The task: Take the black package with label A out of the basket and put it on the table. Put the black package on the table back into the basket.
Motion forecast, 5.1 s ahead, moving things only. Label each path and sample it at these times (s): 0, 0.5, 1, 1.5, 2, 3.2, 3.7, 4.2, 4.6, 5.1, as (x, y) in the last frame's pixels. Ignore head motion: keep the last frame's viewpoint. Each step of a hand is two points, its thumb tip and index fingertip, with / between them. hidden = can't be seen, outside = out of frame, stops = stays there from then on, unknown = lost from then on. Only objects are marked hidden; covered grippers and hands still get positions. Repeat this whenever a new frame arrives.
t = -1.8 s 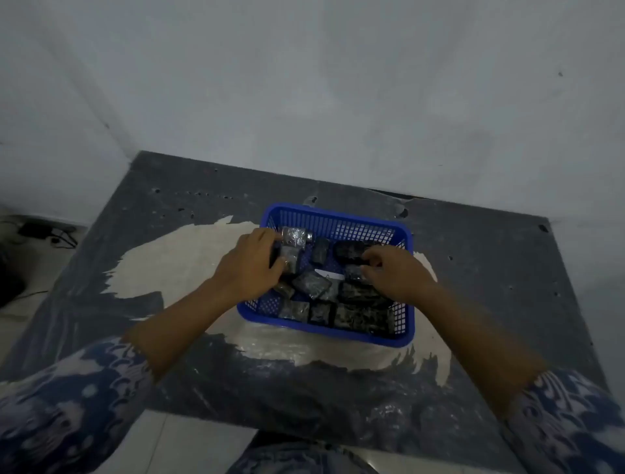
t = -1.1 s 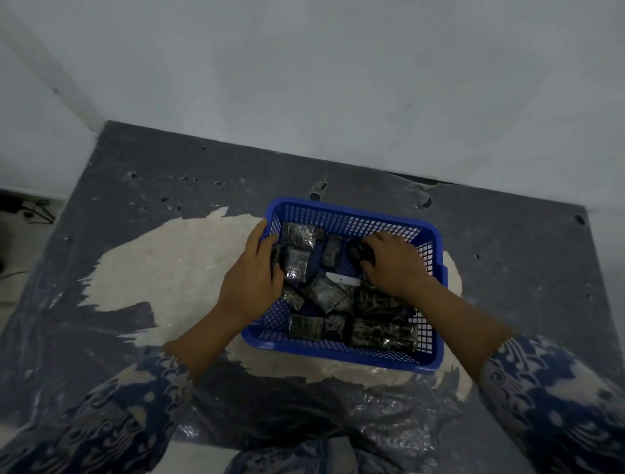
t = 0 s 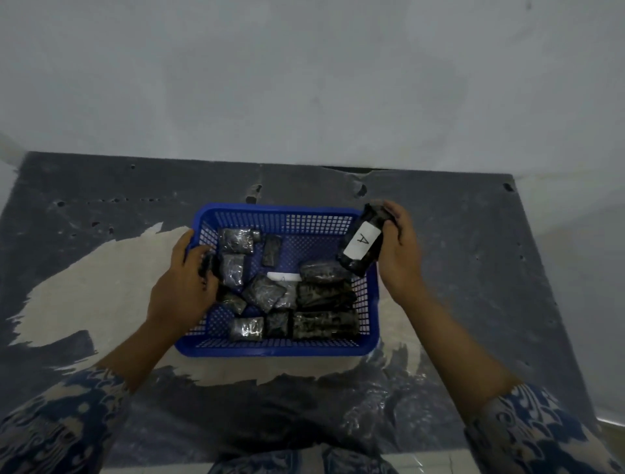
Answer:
long black package labeled A: (363, 239) (426, 285) (416, 286) (422, 285) (422, 285) (415, 285) (388, 228) (323, 248) (325, 251) (322, 246)
long gray-black package labeled A: (324, 271) (324, 271) (324, 271) (322, 270) (373, 257) (406, 341) stops
right hand: (390, 221)/(383, 205) (401, 278)/(432, 259) (396, 262)/(415, 244) (338, 283)/(323, 253) (384, 255)/(373, 246) (403, 298)/(425, 274) (377, 233)/(391, 219) (327, 263)/(320, 232) (326, 263)/(323, 238) (333, 254)/(321, 233)

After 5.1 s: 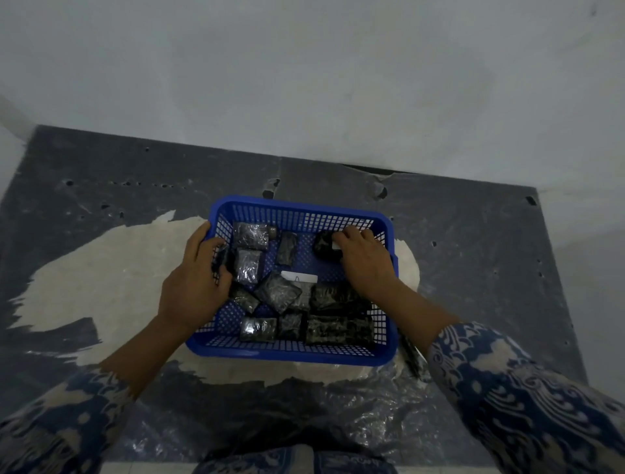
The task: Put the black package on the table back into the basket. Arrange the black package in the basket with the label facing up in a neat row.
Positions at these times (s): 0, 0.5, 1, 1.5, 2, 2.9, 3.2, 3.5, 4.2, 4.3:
long gray-black package labeled A: (413, 357) (413, 357) (424, 351) (414, 272) (337, 275) stops
long black package with yellowish A label: (339, 298) (339, 298) (339, 298) (339, 298) (339, 298) (339, 298) (339, 298) (323, 297) (335, 295) (340, 295)
right hand: (350, 257)/(339, 234) (421, 274)/(417, 261) (406, 360)/(423, 332) (402, 280)/(411, 257) (338, 281)/(338, 253) (348, 285)/(336, 255) (327, 308)/(318, 282) (327, 299)/(319, 274) (340, 320)/(330, 283) (342, 322)/(337, 284)

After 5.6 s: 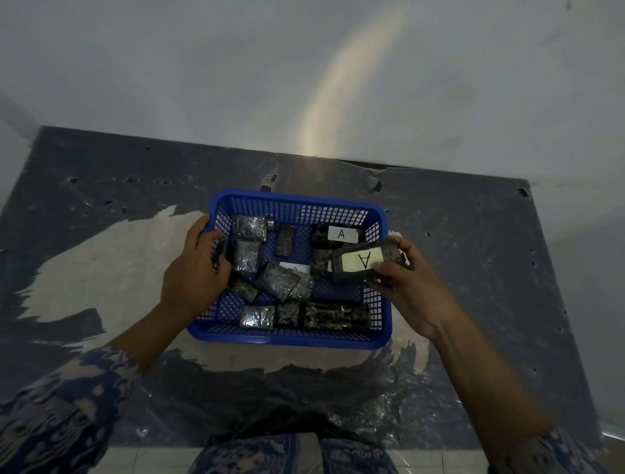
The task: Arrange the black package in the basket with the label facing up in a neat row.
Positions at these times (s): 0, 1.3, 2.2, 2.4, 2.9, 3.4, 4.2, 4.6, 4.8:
long black package with yellowish A label: (365, 261) (330, 287) stops
long black-green package labeled A: (336, 317) (336, 317) (336, 317) (336, 317) (336, 317) (324, 315) (363, 286) (361, 288) (339, 290)
right hand: (375, 268)/(379, 243) (327, 277)/(331, 272) (338, 267)/(334, 243) (344, 262)/(332, 242) (322, 298)/(316, 278) (317, 327)/(300, 300) (357, 262)/(348, 253) (335, 285)/(354, 256) (327, 311)/(323, 270)

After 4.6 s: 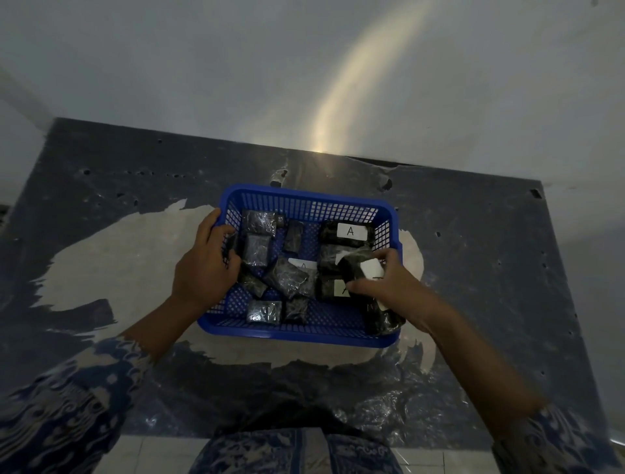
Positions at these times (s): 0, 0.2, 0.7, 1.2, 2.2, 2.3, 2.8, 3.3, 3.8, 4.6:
long black-green package labeled A: (371, 285) (349, 287) (342, 307) (339, 313) (337, 312) (331, 316) stops
small flat black package labeled A: (294, 237) (294, 237) (294, 237) (294, 237) (294, 237) (294, 237) (294, 237) (301, 229) (317, 235) (311, 234)
left hand: (235, 255)/(233, 233) (236, 254)/(233, 233) (235, 253)/(232, 232) (236, 253)/(233, 232) (237, 254)/(234, 234) (236, 254)/(234, 235) (204, 249)/(202, 229) (208, 256)/(203, 234) (209, 258)/(202, 234) (212, 262)/(202, 234)
right hand: (345, 283)/(365, 254) (336, 307)/(332, 267) (333, 326)/(327, 288) (336, 325)/(329, 295) (337, 315)/(335, 295) (334, 319)/(333, 294) (296, 231)/(302, 234) (293, 227)/(302, 225) (325, 235)/(318, 228) (304, 242)/(315, 226)

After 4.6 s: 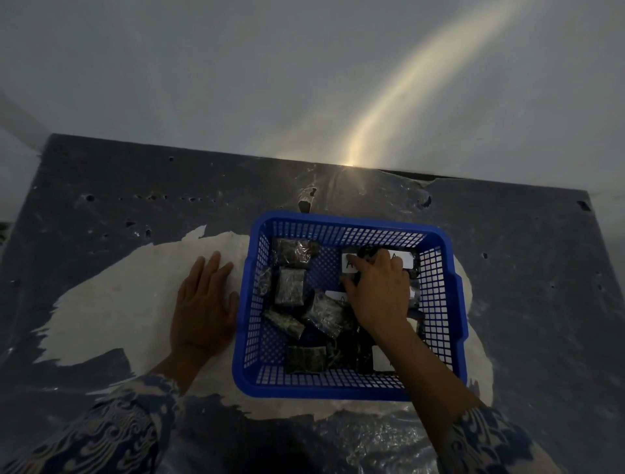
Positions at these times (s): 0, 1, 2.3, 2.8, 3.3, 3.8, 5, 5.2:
small shiny package labeled A: (294, 252) (293, 251) (319, 271) (316, 258) (321, 270) (323, 262) stops
square gray-black package with blue A: (290, 286) (290, 286) (290, 286) (290, 286) (290, 286) (290, 286) (363, 264) (359, 268)
right hand: (344, 274)/(354, 254) (306, 251)/(313, 252) (320, 248)/(321, 247) (299, 249)/(309, 250) (318, 277)/(327, 259) (324, 266)/(331, 249) (382, 252)/(349, 252) (378, 250)/(348, 253)

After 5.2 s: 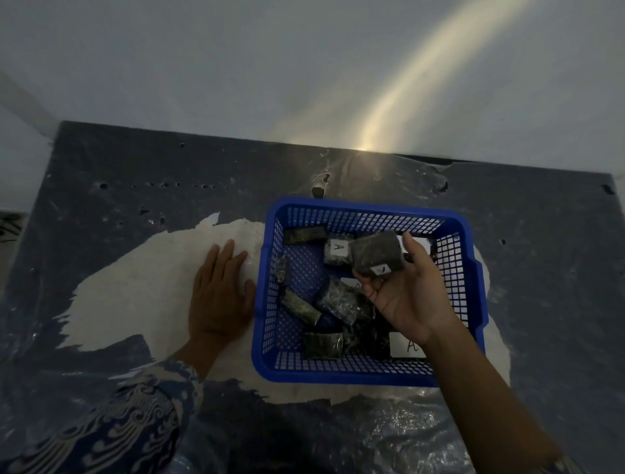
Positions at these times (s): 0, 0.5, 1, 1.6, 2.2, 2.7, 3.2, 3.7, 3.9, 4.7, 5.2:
square gray-black package with blue A: (377, 254) (312, 272) (306, 278) (306, 281) (306, 281) (306, 281) (306, 281) (304, 280) (309, 272) (302, 265) (301, 262)
small gray plastic-wrapped package: (280, 270) (280, 270) (280, 270) (280, 270) (280, 270) (280, 270) (280, 270) (280, 270) (280, 270) (280, 270) (321, 246)
right hand: (398, 235)/(366, 239) (303, 290)/(301, 246) (303, 302)/(295, 250) (327, 254)/(328, 242) (314, 234)/(315, 222) (318, 232)/(317, 229) (312, 243)/(314, 228) (296, 286)/(308, 244) (304, 294)/(312, 246) (296, 278)/(291, 244) (321, 252)/(325, 236)

